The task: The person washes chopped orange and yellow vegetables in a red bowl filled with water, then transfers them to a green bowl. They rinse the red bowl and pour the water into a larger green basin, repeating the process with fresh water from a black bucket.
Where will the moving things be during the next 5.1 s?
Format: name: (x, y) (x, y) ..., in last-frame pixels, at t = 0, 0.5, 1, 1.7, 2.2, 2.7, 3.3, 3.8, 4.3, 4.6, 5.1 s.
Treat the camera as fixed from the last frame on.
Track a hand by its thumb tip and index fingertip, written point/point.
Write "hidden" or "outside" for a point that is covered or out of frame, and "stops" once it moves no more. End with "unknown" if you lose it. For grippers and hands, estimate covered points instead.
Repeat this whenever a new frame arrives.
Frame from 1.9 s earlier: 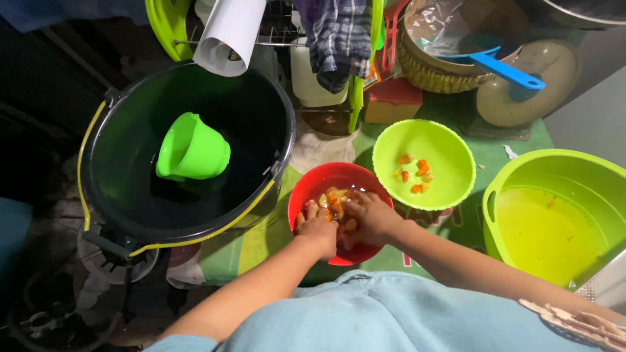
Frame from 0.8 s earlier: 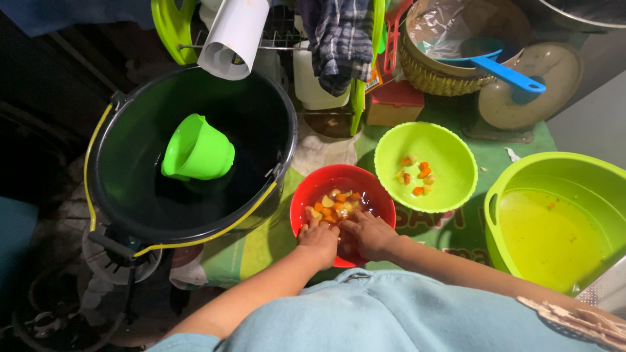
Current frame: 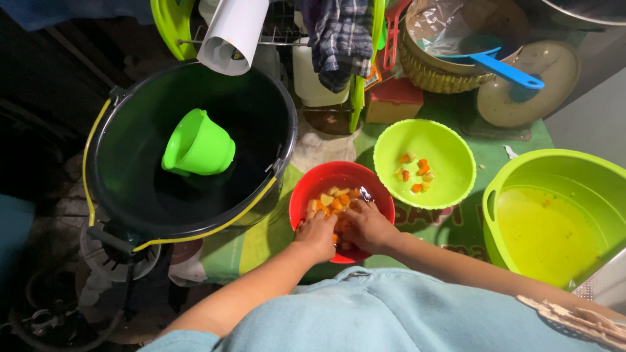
chopped orange and yellow vegetables: (334, 204) (334, 205) (335, 206) (336, 203) (341, 210) (335, 201) (345, 210) (346, 208) (341, 211) stops
left hand: (329, 245)/(332, 221) (327, 245)/(334, 222) (328, 244)/(335, 226) (331, 246)/(331, 221) (334, 229)/(330, 205) (335, 248)/(334, 221) (340, 211)/(341, 203) (333, 206)/(335, 199) (331, 207)/(334, 197) (333, 207)/(332, 198) (338, 239)/(328, 195)
right hand: (345, 235)/(341, 212) (343, 245)/(341, 234) (344, 243)/(338, 238) (343, 247)/(337, 218) (344, 222)/(347, 189) (344, 244)/(342, 221) (347, 222)/(338, 203) (354, 205)/(345, 197) (421, 164)/(418, 154) (430, 175)/(430, 156) (348, 240)/(337, 191)

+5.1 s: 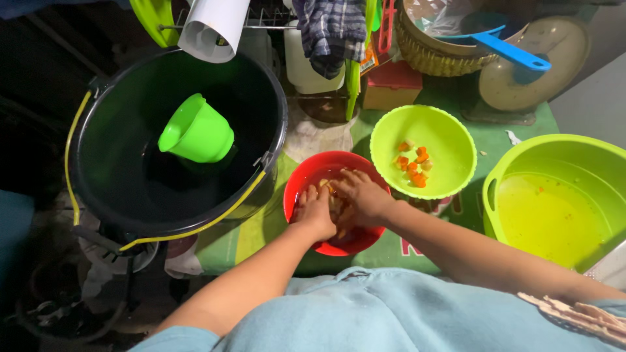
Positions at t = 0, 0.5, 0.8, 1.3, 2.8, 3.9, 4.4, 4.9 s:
left hand: (334, 230)/(323, 186) (332, 237)/(331, 217) (328, 212)/(322, 190) (326, 239)/(328, 211) (337, 228)/(328, 201) (324, 227)/(324, 201) (336, 228)/(334, 211) (334, 202)/(334, 194)
right hand: (344, 232)/(331, 182) (339, 222)/(342, 210) (337, 213)/(342, 184) (340, 233)/(339, 205) (334, 206)/(337, 179) (336, 231)/(330, 197) (347, 226)/(345, 220) (340, 206)/(338, 204)

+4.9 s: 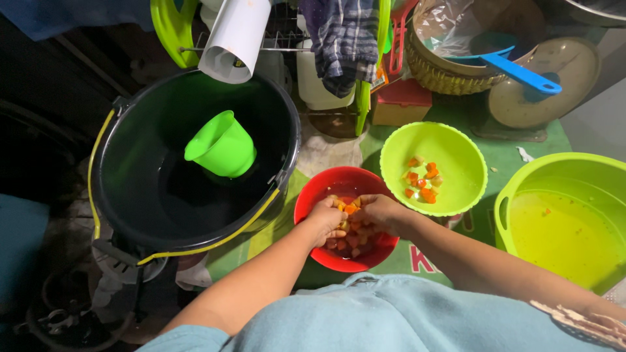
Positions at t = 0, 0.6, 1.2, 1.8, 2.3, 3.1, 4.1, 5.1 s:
chopped orange and yellow vegetables: (350, 217) (350, 213) (349, 217) (347, 230) (348, 228) (344, 215) (346, 218) (347, 235)
left hand: (346, 213)/(345, 205) (344, 213)/(346, 204) (343, 210)/(342, 200) (341, 211)/(342, 201) (340, 215)/(336, 200) (346, 251)/(337, 208) (338, 249)/(333, 208) (346, 254)/(337, 226)
right hand: (352, 217)/(350, 214) (348, 207)/(347, 204) (360, 208)/(357, 204) (385, 175)/(380, 170) (431, 169)/(425, 160) (347, 239)/(341, 203) (356, 249)/(342, 210) (350, 245)/(343, 217)

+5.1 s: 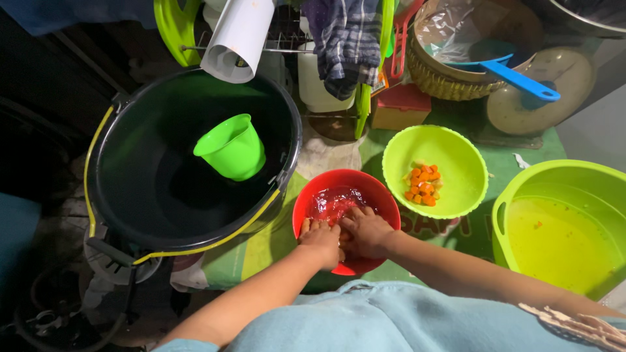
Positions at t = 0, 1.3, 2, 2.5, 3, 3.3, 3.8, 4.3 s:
chopped orange and yellow vegetables: (343, 239) (344, 227) (342, 225) (340, 233) (345, 222) (347, 233) (348, 232) (347, 225)
left hand: (342, 258)/(334, 229) (338, 246)/(335, 219) (337, 239)/(332, 211) (331, 254)/(329, 219) (340, 223)/(333, 217) (339, 247)/(330, 216) (340, 247)/(338, 232) (339, 250)/(334, 218)
right hand: (346, 249)/(340, 221) (377, 196)/(373, 181) (412, 174)/(411, 158) (344, 250)/(337, 216) (342, 226)/(345, 212) (344, 243)/(338, 207) (347, 242)/(347, 233) (353, 252)/(336, 210)

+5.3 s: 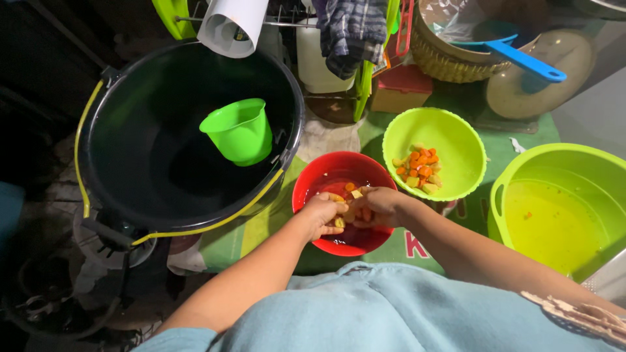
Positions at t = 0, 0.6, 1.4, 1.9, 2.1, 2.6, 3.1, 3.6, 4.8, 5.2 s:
chopped orange and yellow vegetables: (347, 205) (347, 200) (417, 168) (408, 164) (417, 168) (417, 168) (417, 168) (417, 168) (417, 168) (342, 204)
left hand: (346, 207)/(343, 202) (331, 199)/(331, 196) (324, 199)/(327, 187) (329, 205)/(329, 191) (330, 211)/(327, 188) (329, 238)/(335, 210) (329, 211)/(333, 203) (330, 225)/(331, 214) (334, 225)/(338, 218) (337, 205)/(340, 199)
right hand: (349, 208)/(350, 203) (352, 196)/(352, 194) (421, 168)/(420, 165) (411, 164)/(410, 149) (360, 191)/(348, 176) (351, 223)/(341, 200) (340, 205)/(346, 207) (342, 230)/(336, 206) (341, 225)/(340, 202) (348, 214)/(346, 207)

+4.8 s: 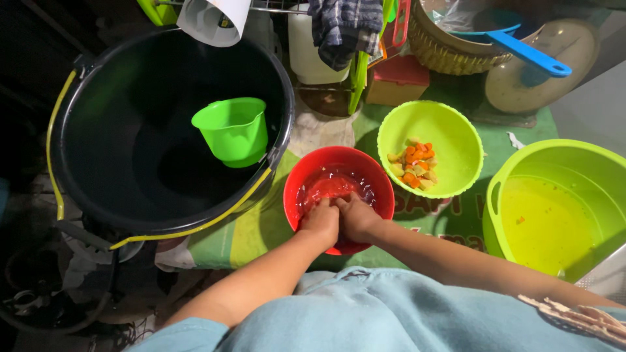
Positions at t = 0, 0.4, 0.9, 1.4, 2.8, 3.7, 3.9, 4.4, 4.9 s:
chopped orange and yellow vegetables: (415, 164) (336, 203) (337, 198) (370, 174) (415, 162) stops
left hand: (328, 223)/(332, 215) (331, 203)/(334, 196) (331, 197)/(332, 192) (322, 189)/(323, 192) (329, 219)/(330, 214) (328, 222)/(331, 214) (333, 216)/(331, 209) (347, 194)/(328, 176) (354, 188)/(350, 162)
right hand: (335, 223)/(334, 199) (342, 213)/(340, 205) (340, 199)/(334, 197) (361, 178)/(360, 172) (345, 220)/(338, 211) (338, 223)/(335, 211) (340, 225)/(337, 218) (340, 190)/(333, 187) (412, 156)/(409, 151)

